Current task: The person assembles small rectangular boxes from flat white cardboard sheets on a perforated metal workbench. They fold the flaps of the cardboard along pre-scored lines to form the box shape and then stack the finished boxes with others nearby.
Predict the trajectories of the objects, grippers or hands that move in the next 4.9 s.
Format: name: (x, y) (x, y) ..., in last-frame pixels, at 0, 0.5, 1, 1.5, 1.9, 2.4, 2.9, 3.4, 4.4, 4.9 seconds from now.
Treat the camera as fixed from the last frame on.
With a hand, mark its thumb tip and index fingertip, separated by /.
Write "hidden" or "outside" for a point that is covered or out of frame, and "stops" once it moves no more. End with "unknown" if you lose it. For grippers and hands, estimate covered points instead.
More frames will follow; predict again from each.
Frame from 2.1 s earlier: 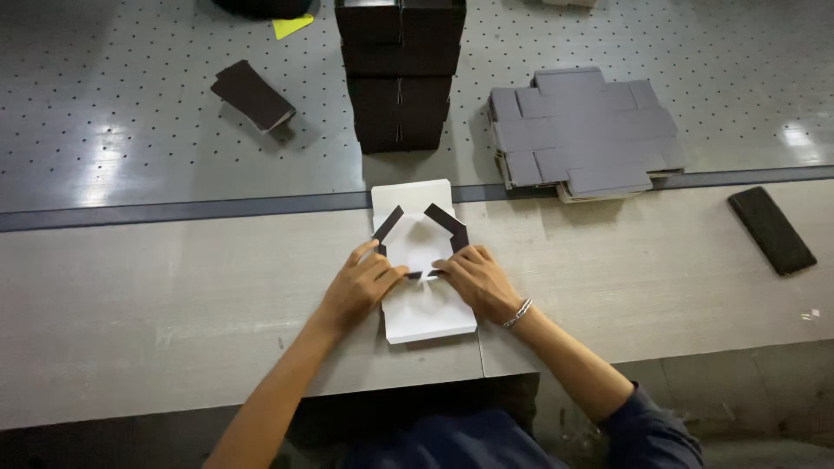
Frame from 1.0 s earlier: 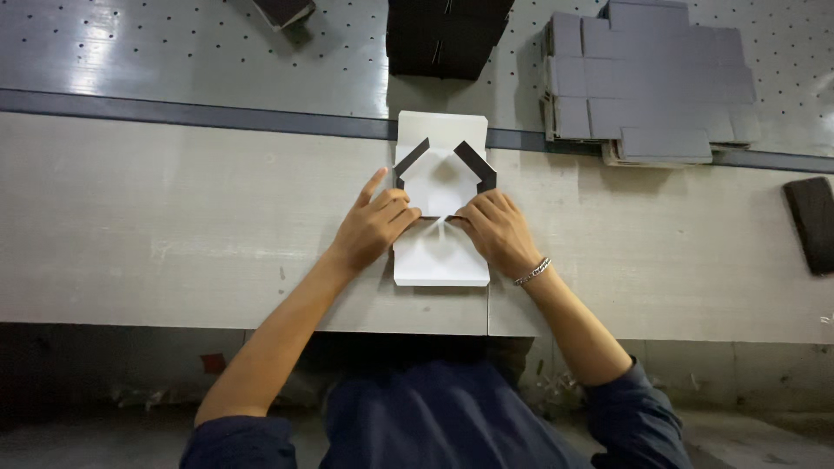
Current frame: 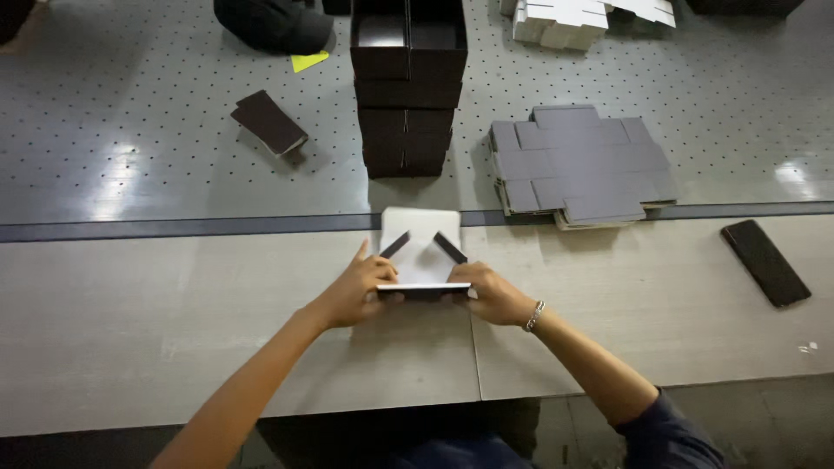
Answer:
black cardboard box with white inside: (422, 261) (417, 261) (416, 273) (422, 280) (421, 278) (417, 274) (422, 268) (423, 265) (424, 258) (425, 283)
left hand: (389, 303)/(398, 294) (406, 302)/(395, 288) (386, 325)/(394, 305) (410, 320)/(402, 326) (406, 312)/(402, 322) (405, 348)/(410, 324) (431, 347)/(425, 313) (423, 308)/(433, 296) (434, 317)/(415, 286) (419, 346)/(419, 325)
right hand: (450, 301)/(442, 298) (445, 311)/(442, 282) (423, 314)/(426, 311) (426, 321)/(434, 325) (424, 317)/(432, 320) (427, 320)/(427, 316) (441, 314)/(441, 301) (451, 308)/(446, 299) (443, 313)/(441, 306) (461, 316)/(457, 311)

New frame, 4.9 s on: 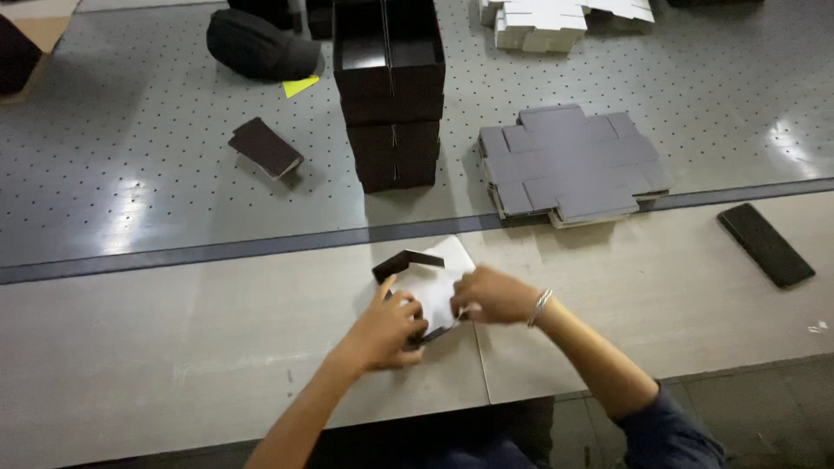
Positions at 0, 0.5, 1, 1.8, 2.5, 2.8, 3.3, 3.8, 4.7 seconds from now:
black cardboard box with white inside: (425, 289) (426, 310) (419, 288) (418, 287) (416, 284) (418, 278) (414, 267) (417, 261) (434, 295)
left hand: (424, 352)/(422, 331) (404, 342)/(385, 328) (400, 289)/(397, 289) (398, 291)/(400, 287) (388, 291)/(398, 288) (380, 302)/(398, 288) (397, 284)/(384, 253) (388, 291)/(394, 271) (418, 369)/(413, 332)
right hand: (463, 318)/(459, 314) (464, 298)/(436, 294) (432, 283)/(432, 281) (433, 288)/(425, 280) (460, 314)/(421, 279) (468, 294)/(423, 278) (442, 258)/(443, 243) (446, 283)/(440, 268) (428, 321)/(442, 316)

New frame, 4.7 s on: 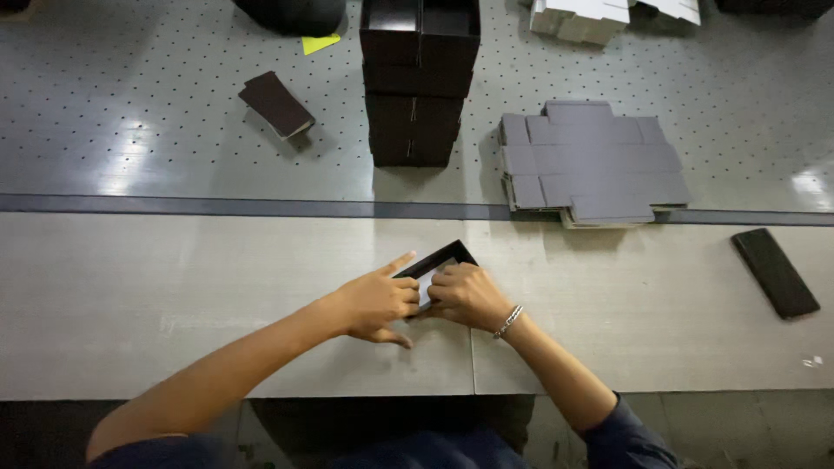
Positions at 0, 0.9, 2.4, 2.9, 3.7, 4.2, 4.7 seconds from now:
black cardboard box with white inside: (434, 279) (425, 272) (405, 264) (405, 261) (414, 253) (406, 262) (406, 262)
dark rectangular insert card: (278, 104) (278, 104) (278, 104) (278, 104) (270, 88) (405, 210) (441, 245)
dark rectangular insert card: hidden hidden hidden hidden (242, 79) (278, 119) (278, 119)
left hand: (408, 351)/(407, 313) (412, 306)/(413, 290) (424, 306)/(406, 280) (400, 280)/(400, 252) (274, 111)/(276, 113) (372, 229)/(372, 229) (403, 286)/(432, 218)
right hand: (424, 304)/(439, 301) (457, 305)/(449, 290) (426, 317)/(425, 297) (401, 319)/(406, 282) (424, 276)/(429, 259) (464, 252)/(447, 258) (474, 247)/(483, 243)

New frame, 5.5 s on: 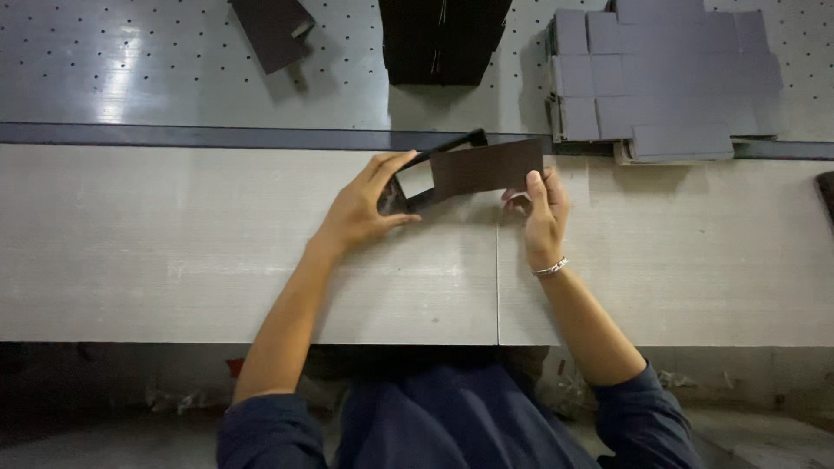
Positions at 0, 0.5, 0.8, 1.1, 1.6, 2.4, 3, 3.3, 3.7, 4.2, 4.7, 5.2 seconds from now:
black cardboard box with white inside: (430, 173) (462, 181) (457, 175) (468, 174) (464, 176) (445, 191) (417, 174) (420, 177) (416, 177) (411, 169) (384, 127) (354, 122)
dark rectangular insert card: (487, 168) (470, 179) (466, 173) (475, 174) (464, 183) (446, 198) (409, 181) (417, 181) (417, 181) (411, 175) (377, 134) (344, 129)
left hand: (421, 225)/(416, 152) (442, 232)/(438, 162) (446, 216)/(445, 185) (472, 216)/(453, 190) (497, 182)/(493, 182) (434, 221)/(438, 210) (366, 191)/(376, 171) (372, 185)/(374, 178) (369, 183)/(371, 174) (364, 177)/(362, 169) (399, 201)/(392, 169) (361, 172)/(353, 162)
right hand: (535, 174)/(524, 183) (503, 183)/(507, 199) (490, 173)/(502, 184) (496, 166)/(512, 149) (512, 167)/(512, 151) (472, 233)/(453, 206) (450, 220)/(438, 209) (479, 158)/(489, 122) (502, 96)/(534, 62) (494, 132)/(505, 109) (423, 179)/(415, 164) (382, 191)/(375, 150)

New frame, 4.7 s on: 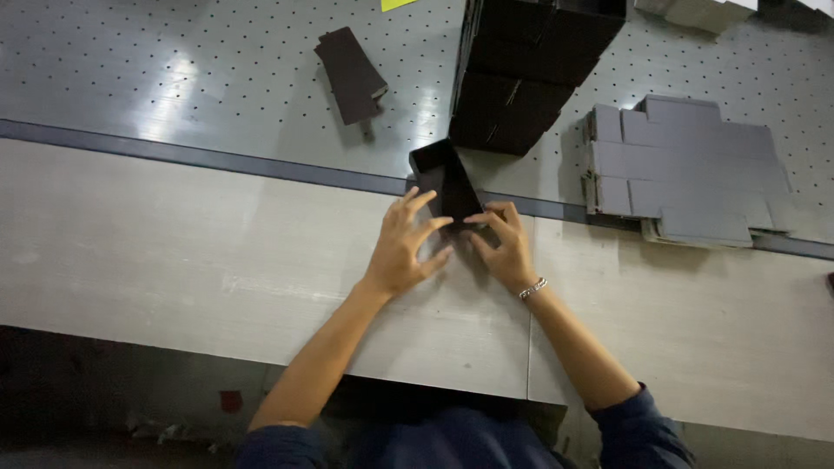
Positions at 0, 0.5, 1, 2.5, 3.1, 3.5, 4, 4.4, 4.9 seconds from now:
black cardboard box with white inside: (444, 185) (420, 178) (410, 143) (421, 48) (440, 42) (437, 56) stops
dark rectangular insert card: (443, 190) (417, 183) (404, 148) (415, 52) (424, 49) (431, 48) (439, 45) (439, 45) hidden
dark rectangular insert card: (348, 79) (348, 79) (348, 79) (348, 79) (348, 79) (329, 73) (305, 81) (315, 137) (318, 136)
left hand: (452, 250)/(451, 221) (419, 221)/(414, 211) (414, 187)/(405, 162) (407, 87)/(421, 59) (424, 94)/(444, 54) (386, 54)/(363, 36) (313, 106)/(317, 99) (340, 171)/(326, 152) (333, 165)/(325, 158)
right hand: (472, 233)/(468, 220) (439, 239)/(438, 203) (432, 245)/(435, 203) (481, 202)/(475, 226) (477, 202)/(478, 225) (480, 202)/(478, 223) (507, 186)/(506, 193) (583, 180)/(627, 156) (617, 182)/(626, 182)

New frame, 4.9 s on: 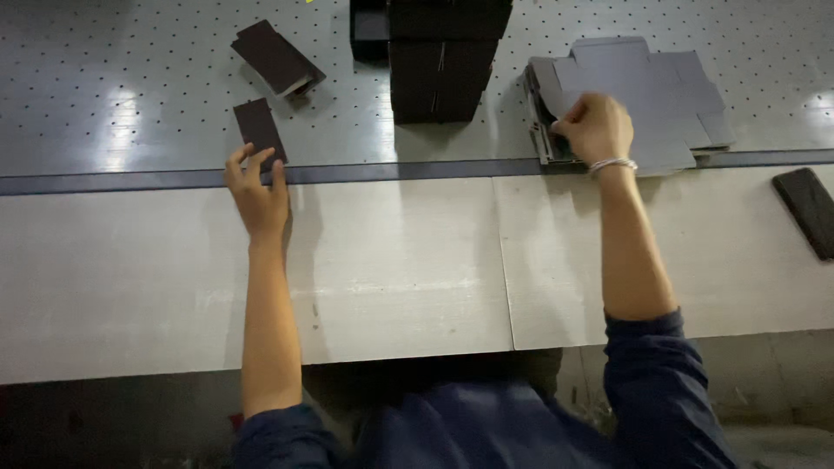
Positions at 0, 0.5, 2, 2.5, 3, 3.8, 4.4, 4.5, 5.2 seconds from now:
flat die-cut cardboard box blank: (635, 104) (729, 109) (443, 248) (443, 245) (444, 244) (439, 239) stops
left hand: (281, 159)/(271, 153) (443, 232)/(419, 191) (403, 293)/(419, 270) (404, 292)/(417, 273) (420, 254)/(429, 233) (465, 279)/(444, 213) (417, 311)/(430, 297) (414, 311)/(426, 303) (434, 278)/(425, 257)
right hand: (559, 127)/(567, 125) (830, 192)/(804, 190) (479, 353)/(468, 276) (494, 279)/(476, 273) (469, 254)/(471, 216) (455, 248)/(445, 214) (485, 321)/(467, 309) (481, 323)/(464, 309) (468, 265)/(462, 251)

